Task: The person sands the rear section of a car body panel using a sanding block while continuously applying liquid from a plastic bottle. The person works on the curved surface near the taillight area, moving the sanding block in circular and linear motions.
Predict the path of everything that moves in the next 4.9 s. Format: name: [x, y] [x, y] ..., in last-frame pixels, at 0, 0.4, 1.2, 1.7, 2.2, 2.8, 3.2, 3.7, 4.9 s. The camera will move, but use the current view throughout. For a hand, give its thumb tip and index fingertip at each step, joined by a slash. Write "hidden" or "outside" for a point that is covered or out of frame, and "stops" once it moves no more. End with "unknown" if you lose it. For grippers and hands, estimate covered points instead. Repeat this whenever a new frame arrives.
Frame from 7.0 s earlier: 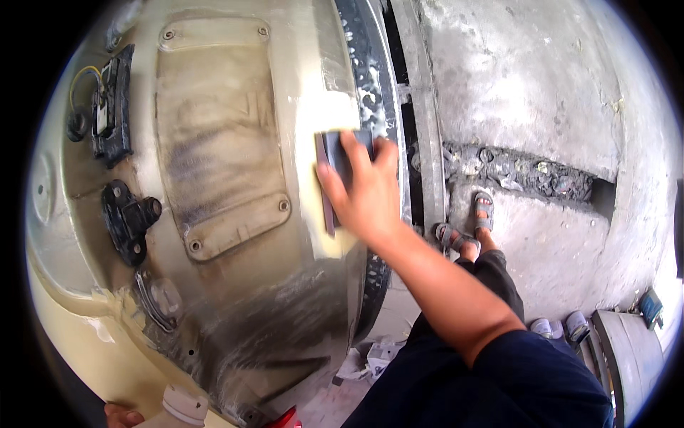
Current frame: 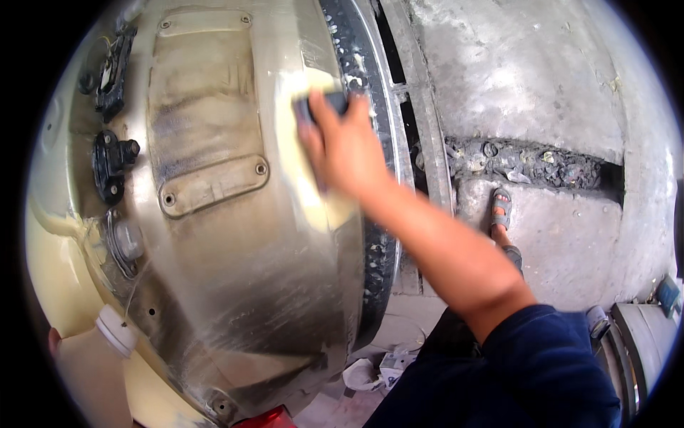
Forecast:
black sanding block with purple sandpaper: [325, 137] [318, 86] [319, 95] [315, 78] [323, 107] [330, 187] [332, 196] [328, 178] [440, 284]
clear plastic bottle with white cap: hidden [94, 381] [95, 380] hidden hidden hidden hidden hidden [229, 387]
right hand: [305, 135]/[316, 97] [300, 102]/[314, 68] [299, 102]/[313, 69] [299, 91]/[313, 59] [300, 117]/[312, 80] [303, 179]/[306, 133] [304, 177]/[309, 132] [302, 169]/[307, 124] [441, 254]/[391, 263]

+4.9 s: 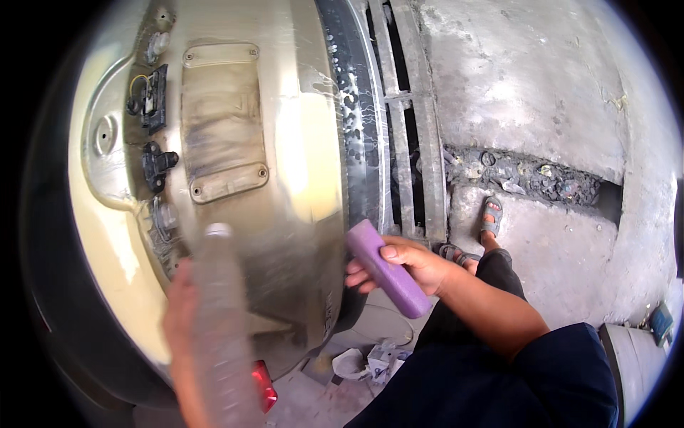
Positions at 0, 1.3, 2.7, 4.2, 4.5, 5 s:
black sanding block with purple sandpaper: [389, 270] [408, 255] [392, 226] [302, 165] [296, 187] [304, 147]
clear plastic bottle with white cap: [222, 332] [377, 263] [210, 346] [151, 295] [154, 295] [160, 287]
left hand: [190, 287]/[183, 261] [328, 165]/[295, 135] [263, 336]/[203, 290] [182, 346]/[129, 249] [178, 341]/[125, 244] [187, 339]/[122, 244]
right hand: [387, 246]/[355, 250] [398, 229]/[354, 240] [373, 215]/[391, 189] [286, 155]/[298, 128] [283, 169]/[294, 139] [288, 135]/[302, 112]

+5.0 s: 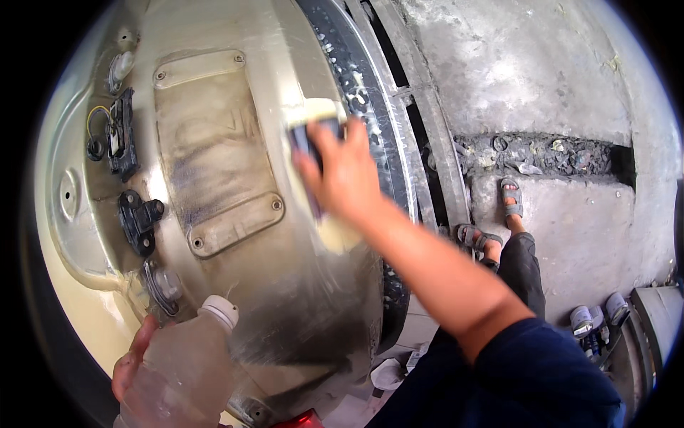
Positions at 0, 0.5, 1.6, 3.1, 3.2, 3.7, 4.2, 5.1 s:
black sanding block with purple sandpaper: [321, 164] [319, 111] [332, 172] [326, 132] [329, 151] [339, 191] [345, 214] [338, 194]
left hand: outside/[120, 327] outside/[123, 332] outside/[124, 341] [137, 376]/[104, 343] [148, 377]/[107, 342] [165, 370]/[121, 340] [164, 362]/[131, 340] unknown
right hand: [298, 152]/[311, 122] [303, 120]/[317, 92] [311, 168]/[320, 136] [316, 155]/[332, 127] [315, 165]/[333, 133] [317, 192]/[338, 149] [323, 210]/[336, 167] [316, 189]/[334, 150]

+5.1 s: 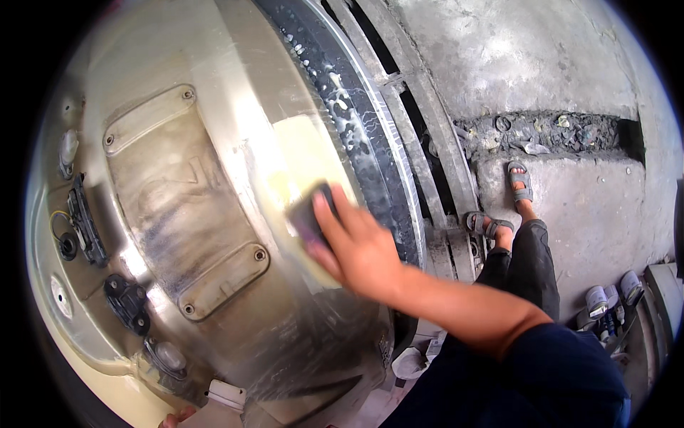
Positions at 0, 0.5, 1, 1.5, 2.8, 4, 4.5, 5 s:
black sanding block with purple sandpaper: [326, 227] [310, 176] [297, 144] [308, 167] [329, 236] [343, 249] [338, 242] [315, 150]
right hand: [302, 223]/[315, 178] [295, 190]/[308, 144] [283, 171]/[298, 128] [293, 184]/[310, 139] [311, 245]/[327, 197] [322, 250]/[343, 203] [317, 241]/[340, 195] [298, 170]/[320, 134]

